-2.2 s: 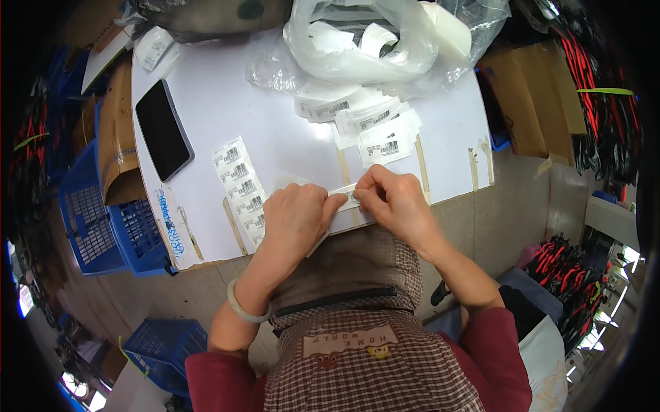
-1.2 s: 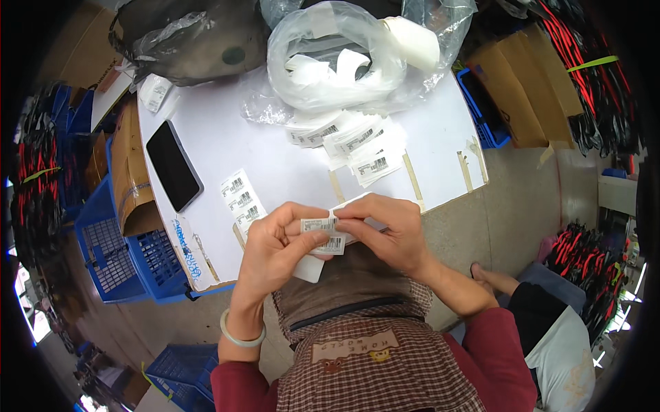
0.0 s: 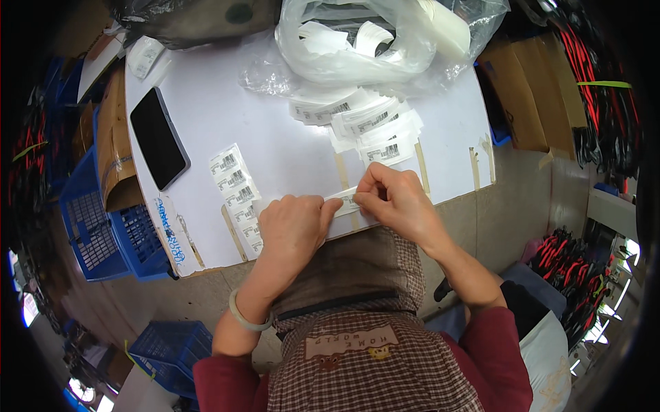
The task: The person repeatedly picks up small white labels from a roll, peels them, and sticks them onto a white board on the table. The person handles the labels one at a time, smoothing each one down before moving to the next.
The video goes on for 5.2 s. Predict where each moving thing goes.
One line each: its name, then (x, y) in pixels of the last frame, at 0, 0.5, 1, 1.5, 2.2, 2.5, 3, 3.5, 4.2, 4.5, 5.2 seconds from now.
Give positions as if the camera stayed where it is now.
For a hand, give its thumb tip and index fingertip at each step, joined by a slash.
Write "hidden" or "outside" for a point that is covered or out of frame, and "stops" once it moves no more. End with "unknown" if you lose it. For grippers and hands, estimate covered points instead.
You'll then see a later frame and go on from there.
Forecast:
barcode sticker backing strip: hidden (286, 148) (301, 200) (314, 273) (329, 273) (320, 285) (323, 240) (322, 243) (280, 143) (430, 67) (447, 28)
white rectangular tag: (345, 202) (375, 148) (352, 144) (358, 145) (358, 145) (358, 145) (358, 145) (358, 145) hidden hidden hidden
white rectangular tag: hidden (351, 200) (351, 200) (351, 200) (351, 200) (351, 200) (351, 200) (345, 203) (364, 136) (360, 146) (360, 146)
small barcode sticker: (348, 202) (376, 150) (346, 147) (351, 147) (351, 147) (351, 147) (351, 147) (351, 147) hidden hidden hidden
small barcode sticker: hidden hidden (300, 210) (324, 241) (327, 250) (325, 255) (357, 203) (347, 204) (355, 166) (358, 148) (358, 148)
left hand: (334, 204)/(313, 218) (359, 164)/(338, 172) (290, 177)/(305, 170) (321, 241)/(321, 230) (326, 253)/(324, 234) (328, 259)/(328, 244) (327, 211)/(321, 226) (333, 207)/(321, 227) (347, 159)/(322, 172) (395, 223)/(413, 184) (191, 211)/(177, 198)
right hand: (361, 197)/(367, 196) (387, 151)/(407, 139) (347, 168)/(356, 157) (351, 231)/(352, 223) (342, 257)/(346, 240) (349, 258)/(353, 249) (370, 197)/(376, 195) (362, 199)/(369, 197) (369, 143)/(391, 147) (455, 90)/(450, 66) (344, 96)/(370, 40)

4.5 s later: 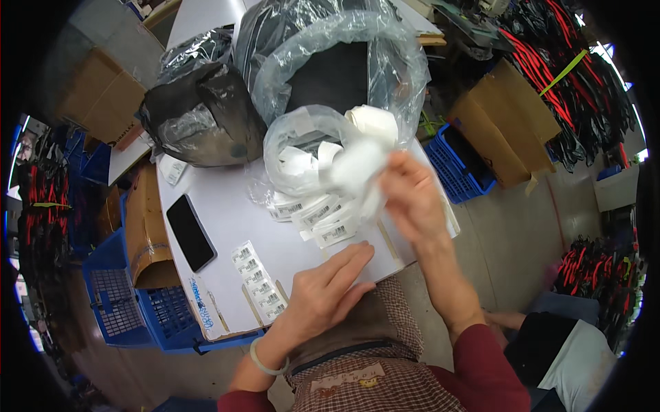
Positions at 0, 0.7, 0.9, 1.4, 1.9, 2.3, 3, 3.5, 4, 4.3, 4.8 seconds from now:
barcode sticker backing strip: (358, 170) (377, 127) stops
barcode sticker backing strip: (260, 282) (260, 282) (256, 271) (288, 326) (320, 329) (324, 325) (305, 327) (303, 315) (302, 303) (296, 291) (318, 314)
white rectangular tag: (337, 272) (337, 272) (337, 272) (337, 272) (337, 272) (337, 272) (337, 272) (333, 277) (335, 239) (333, 233) (336, 233)
small barcode sticker: hidden hidden hidden (282, 310) (318, 321) (324, 308) (341, 276) (336, 277) (334, 239) (335, 234) (335, 234)
left hand: (362, 282)/(363, 252) (218, 287)/(206, 278) (236, 295)/(228, 284) (283, 317)/(291, 308) (317, 328)/(312, 318) (321, 320)/(314, 305) (317, 292)/(315, 303) (324, 283)/(317, 297) (318, 253)/(306, 272) (320, 245)/(311, 258) (314, 293)/(314, 280)
right hand: (379, 179)/(374, 162) (314, 200)/(324, 157) (278, 302)/(262, 284) (292, 323)/(285, 307) (308, 314)/(314, 320) (324, 300)/(328, 296) (351, 272)/(355, 271) (346, 272)/(352, 271) (344, 239)/(353, 235) (340, 240)/(355, 232) (327, 288)/(324, 274)

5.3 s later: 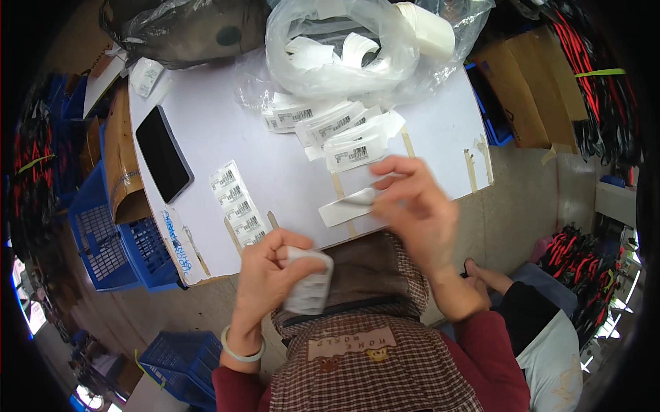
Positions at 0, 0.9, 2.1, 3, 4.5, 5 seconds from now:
barcode sticker backing strip: (309, 281) (308, 270) (321, 253) (322, 261) (282, 250) (318, 247)
white rectangular tag: (345, 208) (341, 211) (358, 155) (358, 155) hidden hidden
white rectangular tag: hidden hidden (343, 208) (343, 208) (353, 154) (361, 157)
small barcode sticker: (361, 198) (345, 212) (356, 156) (356, 156) hidden hidden
small barcode sticker: hidden hidden (325, 227) (359, 225) hidden (358, 159)
left hand: (311, 255)/(306, 246) (329, 214)/(317, 228) (325, 241)/(322, 214) (319, 254)/(310, 252) (336, 158)/(312, 174) (323, 229)/(323, 215)
right hand: (369, 208)/(375, 199) (355, 206)/(363, 205) (338, 236)/(338, 216) (357, 237)/(368, 224) (364, 149)/(384, 135) (340, 226)/(343, 210)

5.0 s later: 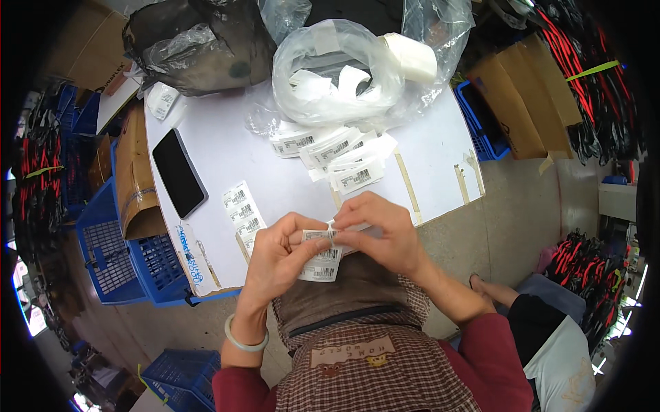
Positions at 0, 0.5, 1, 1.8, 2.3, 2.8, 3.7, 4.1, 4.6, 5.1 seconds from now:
barcode sticker backing strip: (321, 257) (303, 275) (279, 233) (283, 235) (287, 226) (314, 259) (329, 251) (307, 284) (279, 238) (281, 235)
white rectangular tag: (346, 223) (346, 223) (346, 223) (346, 223) (343, 225) (353, 203) (357, 192) (357, 192) (357, 192) (355, 181)
small barcode sticker: (319, 237) (355, 223) (379, 193) (360, 213) (344, 226) (352, 204) (355, 192) (355, 192) (355, 192) (354, 181)
small barcode sticker: hidden hidden hidden hidden hidden hidden (327, 234) (388, 207) (373, 170) (372, 140)
left hand: (325, 241)/(325, 229) (310, 251)/(311, 253) (336, 251)/(317, 244) (329, 245)/(315, 249) (330, 232)/(317, 244) (332, 212)/(316, 233) (329, 243)/(331, 225) (311, 278)/(303, 268) (333, 245)/(321, 253) (339, 243)/(321, 252)
right hand: (340, 238)/(342, 224) (368, 219)/(373, 219) (388, 233)/(381, 198) (377, 227)/(374, 212) (355, 220)/(363, 219) (363, 198)/(374, 198) (343, 235)/(342, 220) (393, 219)/(397, 214) (389, 197)/(390, 179) (382, 189)/(376, 152)

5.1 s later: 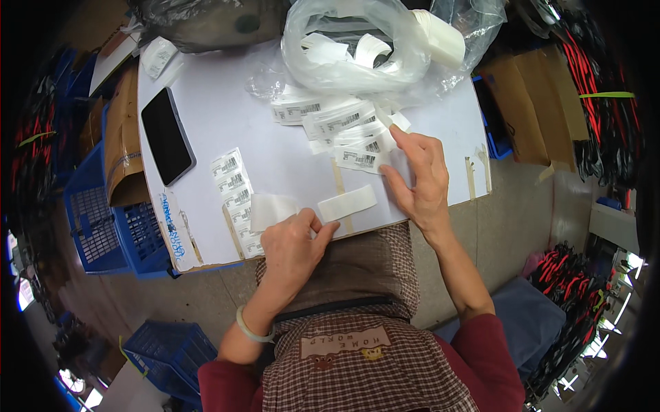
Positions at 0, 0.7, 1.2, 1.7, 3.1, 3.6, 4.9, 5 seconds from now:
barcode sticker backing strip: (272, 211) (273, 210) (268, 211) (269, 211) (300, 256) (310, 238) (264, 143) (279, 140)
white rectangular tag: (346, 203) (346, 203) (346, 203) (341, 204) (359, 157) (359, 157) hidden hidden
white rectangular tag: hidden hidden hidden hidden (338, 208) (338, 208) (351, 146) (361, 146)
small barcode sticker: (384, 117) (377, 98) (356, 204) (343, 205) (354, 158) (354, 158) hidden hidden
small barcode sticker: hidden hidden hidden hidden (319, 224) (347, 209) hidden hidden
left hand: (334, 224)/(314, 233) (328, 217)/(312, 231) (324, 214)/(310, 227) (326, 212)/(311, 225) (317, 223)/(323, 210) (315, 218)/(310, 228) (340, 162)/(318, 174) (342, 162)/(320, 173)
right hand: (388, 172)/(388, 131) (366, 160)/(380, 97) (373, 206)/(376, 199) (356, 198)/(365, 198) (341, 226)/(343, 213) (361, 202)/(366, 202) (356, 151)/(378, 146) (366, 149)/(392, 150)

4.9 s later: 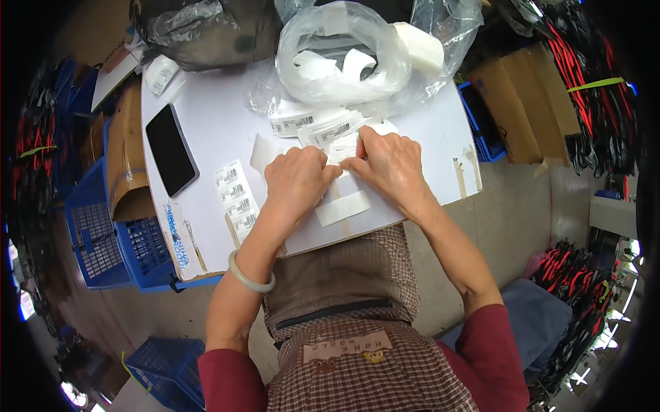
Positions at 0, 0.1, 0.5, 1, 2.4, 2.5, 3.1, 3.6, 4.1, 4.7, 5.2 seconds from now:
barcode sticker backing strip: (265, 154) (279, 151) (415, 85) (415, 55) (425, 55) stops
barcode sticker backing strip: (238, 202) (238, 202) (238, 202) (238, 202) (283, 287) (295, 289) (323, 282) (303, 269) (298, 262) (305, 249) (329, 215)
white rectangular tag: (345, 154) (354, 154) (356, 162) (356, 162) (356, 162) (356, 162) (356, 162) (356, 162) (356, 162) (356, 162) hidden
white rectangular tag: (342, 208) (342, 208) (342, 208) (342, 208) (342, 208) (342, 208) (342, 208) (342, 208) (338, 211) (349, 192) (354, 161)
small barcode sticker: hidden hidden hidden hidden (297, 256) (308, 259) (329, 259) (370, 208) (340, 213) (350, 193) (354, 162)
left hand: (337, 170)/(316, 182) (338, 171)/(318, 181) (390, 214)/(386, 192) (301, 236)/(300, 226) (303, 260)/(311, 251) (313, 263)/(316, 258) (332, 266)/(324, 249) (312, 254)/(307, 244) (323, 216)/(310, 228) (327, 198)/(310, 218) (334, 182)/(334, 184)
right hand: (351, 160)/(371, 154) (360, 157)/(385, 157) (452, 73)/(452, 53) (438, 58)/(439, 47) (308, 246)/(312, 236) (310, 247)/(317, 243) (330, 245)/(329, 244) (377, 222)/(379, 213) (351, 206)/(357, 206) (360, 190)/(369, 190) (347, 189)/(359, 181)

